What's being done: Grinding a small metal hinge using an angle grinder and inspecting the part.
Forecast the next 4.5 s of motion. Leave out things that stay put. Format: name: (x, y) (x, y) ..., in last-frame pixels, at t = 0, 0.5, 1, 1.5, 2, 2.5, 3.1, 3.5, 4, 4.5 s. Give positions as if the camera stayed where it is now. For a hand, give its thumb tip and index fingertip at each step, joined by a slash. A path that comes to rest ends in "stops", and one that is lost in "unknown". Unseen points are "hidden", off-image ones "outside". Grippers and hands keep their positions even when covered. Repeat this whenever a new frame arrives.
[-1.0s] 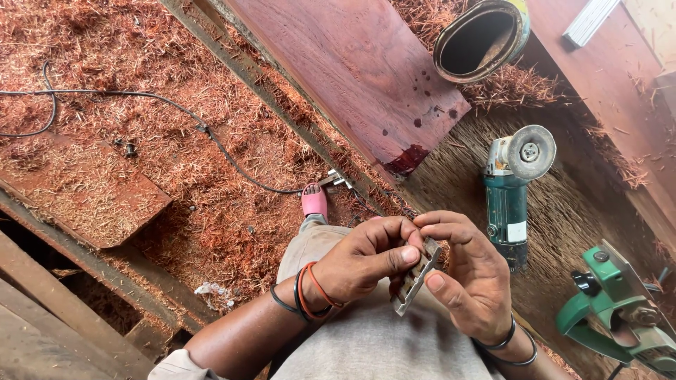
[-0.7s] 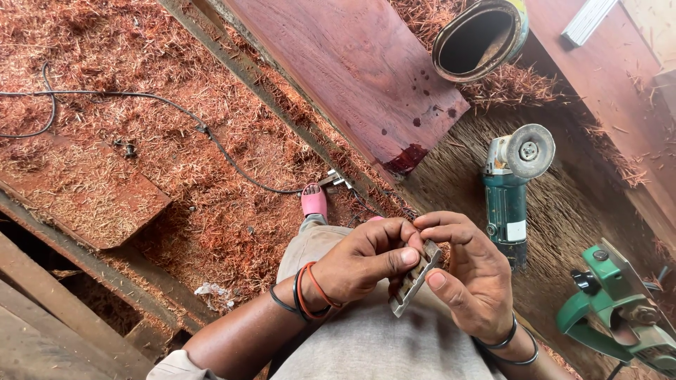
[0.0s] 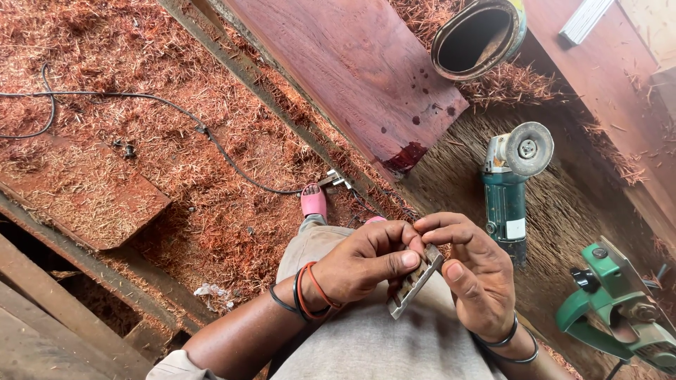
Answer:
small flat metal blade plate: (415, 281) (413, 272) stops
left hand: (415, 255)/(417, 261) (411, 245)/(412, 251) (409, 241)/(411, 246) stops
right hand: (455, 266)/(430, 238) (436, 272)/(426, 222) (418, 289)/(423, 219) (406, 305)/(423, 215) (410, 302)/(423, 218) (419, 289)/(424, 223) (437, 286)/(427, 217) (418, 276)/(423, 220) (420, 269)/(421, 223) (427, 263)/(422, 223)

